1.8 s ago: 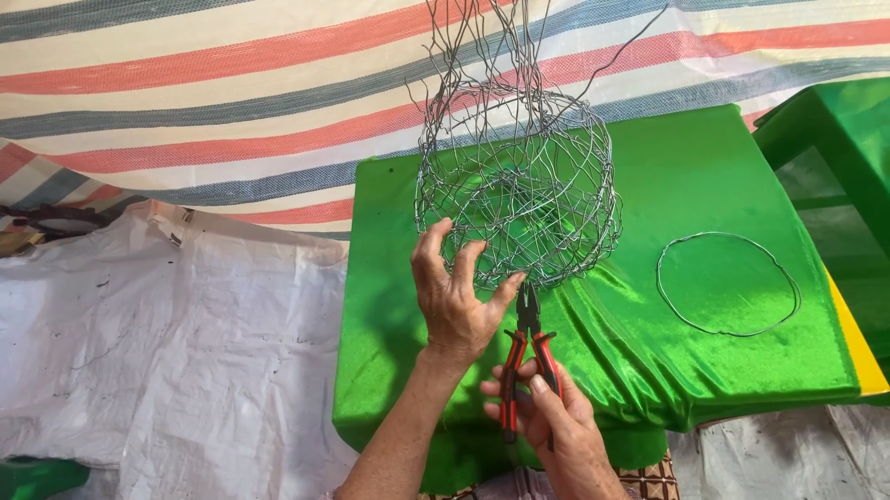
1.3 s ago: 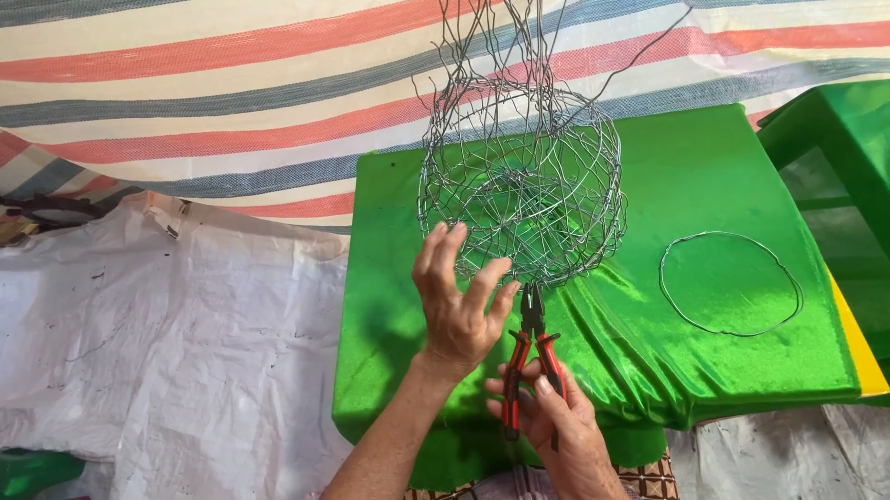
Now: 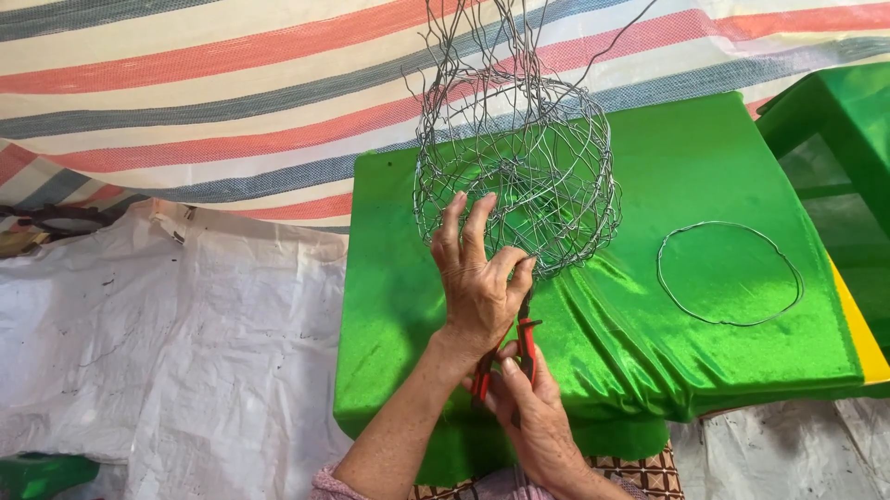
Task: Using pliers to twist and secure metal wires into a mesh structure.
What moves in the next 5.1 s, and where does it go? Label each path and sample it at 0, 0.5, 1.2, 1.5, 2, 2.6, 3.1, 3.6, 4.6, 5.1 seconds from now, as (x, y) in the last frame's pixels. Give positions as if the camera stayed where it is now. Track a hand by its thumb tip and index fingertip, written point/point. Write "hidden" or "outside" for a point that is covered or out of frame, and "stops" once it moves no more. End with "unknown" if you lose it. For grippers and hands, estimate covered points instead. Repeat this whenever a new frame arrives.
red and black pliers: (523, 337) (528, 335) (539, 337) (540, 338) (562, 345) (544, 338) stops
left hand: (529, 253)/(518, 262) (531, 251)/(519, 265) (532, 252)/(521, 264) (535, 258)/(525, 263) (496, 293)/(501, 286) (517, 293)/(532, 271) (547, 299)/(537, 263) (554, 299)/(539, 271) (546, 293)/(540, 274) (543, 288)/(541, 276)
right hand: (507, 359)/(499, 355) (516, 356)/(507, 349) (530, 354)/(522, 353) (545, 368)/(530, 359) (571, 378)/(552, 365) (559, 369)/(537, 362) (548, 362)/(530, 354) (547, 364)/(530, 356) stops

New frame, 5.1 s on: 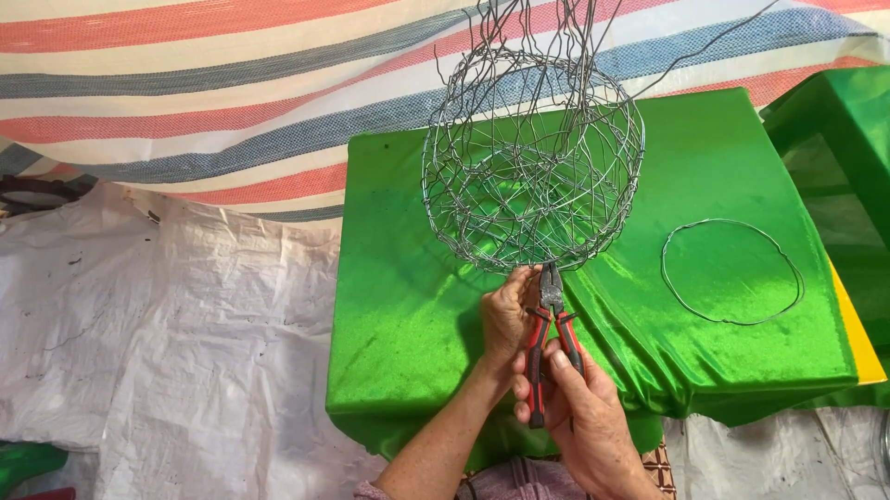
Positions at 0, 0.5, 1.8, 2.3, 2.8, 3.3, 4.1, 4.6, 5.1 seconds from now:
red and black pliers: (552, 328) (554, 326) (517, 337) (504, 328) (523, 332) (536, 335) (534, 328) (538, 330) (543, 329)
left hand: (545, 281)/(543, 269) (544, 276)/(547, 275) (485, 271)/(485, 260) (486, 271)/(486, 258) (508, 271)/(507, 262) (518, 275)/(516, 266) (517, 278)/(517, 274) stops
right hand: (554, 356)/(541, 356) (558, 352)/(539, 348) (530, 361)/(515, 359) (512, 354)/(497, 353) (530, 360)/(512, 360) (544, 363)/(526, 362) (543, 357)/(525, 353) (543, 357)/(524, 354) (549, 351)/(527, 345)

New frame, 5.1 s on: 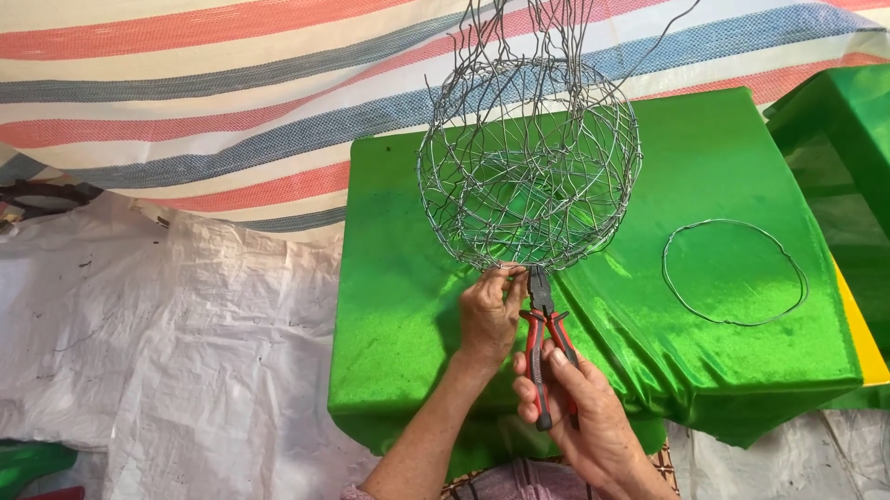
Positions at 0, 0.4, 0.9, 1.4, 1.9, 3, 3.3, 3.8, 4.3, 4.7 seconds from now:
red and black pliers: (545, 331) (547, 332) (585, 347) (745, 133) (654, 91) (594, 268) (623, 271) (596, 332) (570, 306) (548, 312)
vase-shaped wire mesh structure: (531, 156) (529, 155) (530, 157) (534, 156) (528, 154) (485, 186) (480, 195) (480, 195) (476, 199) (476, 200)
left hand: (521, 275)/(521, 274) (523, 276)/(521, 272) (510, 288)/(508, 272) (476, 222)/(439, 196) (485, 198)/(456, 183) (382, 97)/(406, 117) (314, 162)/(329, 160) (491, 329)/(488, 298) (483, 304)/(483, 298) (469, 305)/(476, 299)
right hand: (550, 353)/(529, 346) (561, 354)/(542, 355) (590, 382)/(572, 354) (722, 158)/(724, 151) (656, 102)/(651, 105) (587, 308)/(575, 293) (619, 311)/(607, 294) (624, 370)/(592, 337) (600, 344)/(576, 307) (579, 343)/(559, 309)

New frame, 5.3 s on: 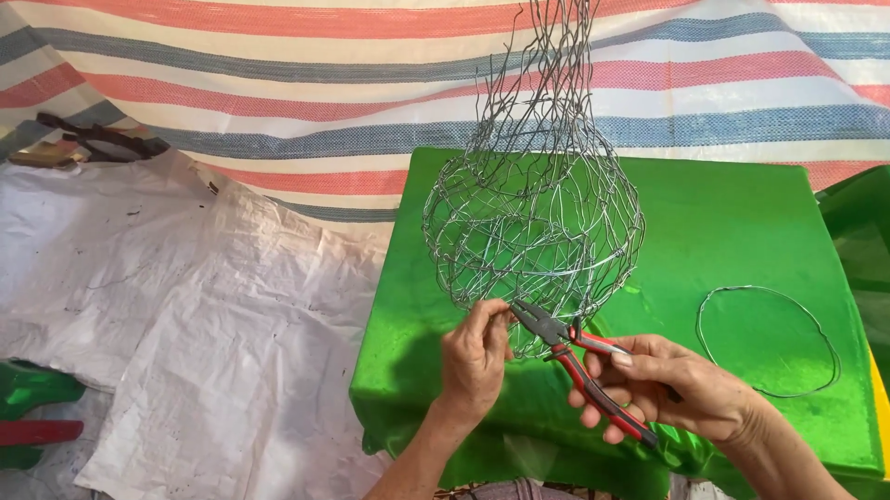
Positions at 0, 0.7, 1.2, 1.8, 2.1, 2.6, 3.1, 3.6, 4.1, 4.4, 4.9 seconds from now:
red and black pliers: (574, 353) (562, 349) (562, 346) (556, 352) (554, 351) (570, 370) (577, 384) (516, 368) stops
left hand: (503, 317)/(509, 311) (494, 317)/(503, 312) (495, 316)/(503, 313) (492, 314)/(501, 313) (490, 311)/(499, 312) (484, 314)/(487, 299) (465, 304)/(462, 279) (481, 302)/(484, 300) (483, 309)/(489, 307) (485, 310)/(487, 311) (490, 315)/(493, 315)
right hand: (615, 362)/(593, 374) (601, 356)/(574, 370) (601, 360)/(559, 363) (576, 379)/(547, 358) (573, 378)/(541, 357) (595, 401)/(567, 393) (610, 419)/(564, 400) (534, 403)/(512, 395) (533, 404)/(510, 393) (539, 407)/(514, 393) (534, 400)/(512, 390)

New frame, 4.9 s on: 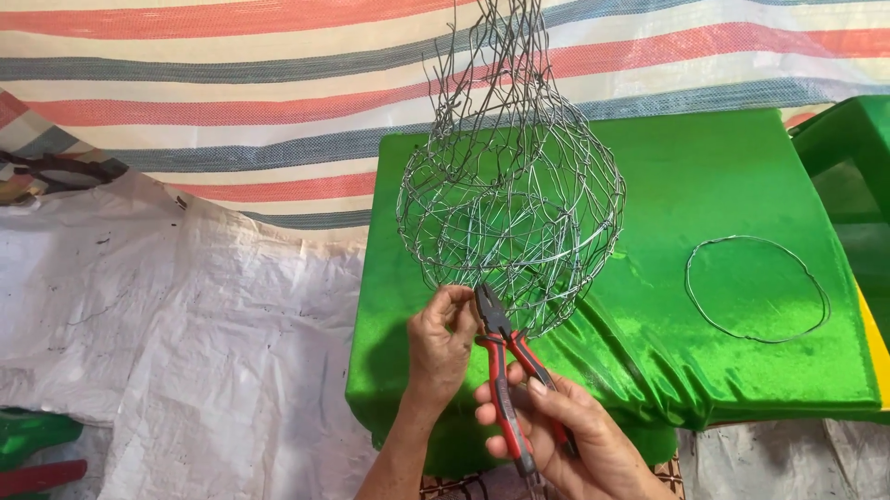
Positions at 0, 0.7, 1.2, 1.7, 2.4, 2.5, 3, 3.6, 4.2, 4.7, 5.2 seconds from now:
red and black pliers: (509, 358) (515, 358) (523, 357) (530, 348) (521, 346) (522, 346) (527, 344) (543, 374) (558, 366) (629, 336) (613, 338)
left hand: (475, 304)/(479, 302) (483, 307)/(490, 305) (489, 305)/(495, 299) (490, 299)/(492, 295) (489, 305)/(493, 300) (489, 307)/(493, 299) (485, 303)/(490, 298) (481, 304)/(487, 291) (479, 306)/(483, 291) (543, 318)/(535, 292) (550, 291)/(551, 266)
right hand: (530, 386)/(507, 377) (521, 397)/(518, 380) (542, 390)/(525, 380) (554, 383)/(527, 374) (542, 378)/(522, 373) (542, 373)/(524, 370) (547, 370)/(528, 368) (566, 405)/(549, 405) (585, 395)/(567, 397) (657, 374)/(624, 362) (642, 375)/(610, 369)

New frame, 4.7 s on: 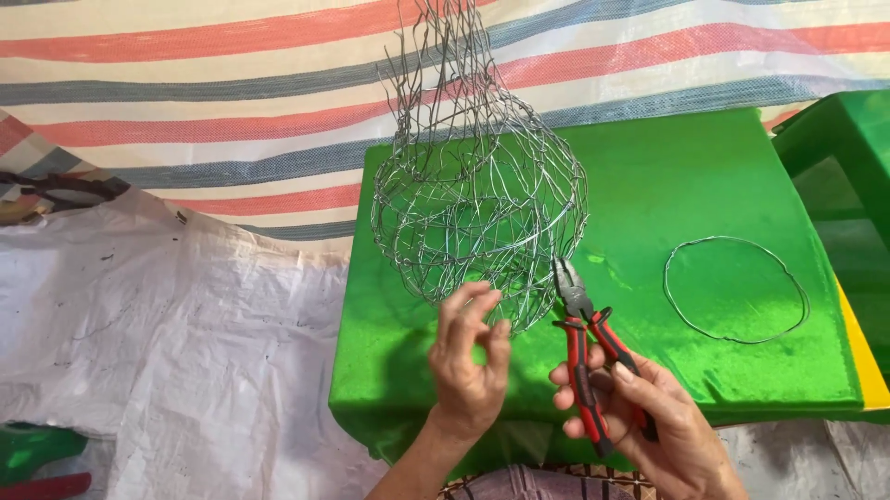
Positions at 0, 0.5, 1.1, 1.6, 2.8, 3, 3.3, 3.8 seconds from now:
red and black pliers: (590, 337) (573, 340) (557, 333) (572, 319) (570, 311) (566, 312) (565, 306) (572, 294)
left hand: (502, 322)/(495, 296) (510, 295)/(513, 271) (509, 296)/(513, 286) (498, 298)/(506, 293) (511, 282)/(507, 267) (508, 282)/(505, 273) (511, 281)/(505, 271) (501, 288)/(505, 286)
right hand: (615, 375)/(586, 364) (599, 376)/(572, 371) (590, 365)/(560, 361) (611, 334)/(567, 323) (600, 313)/(573, 313) (594, 312)/(565, 314) (574, 379)/(572, 281) (592, 332)/(592, 273)

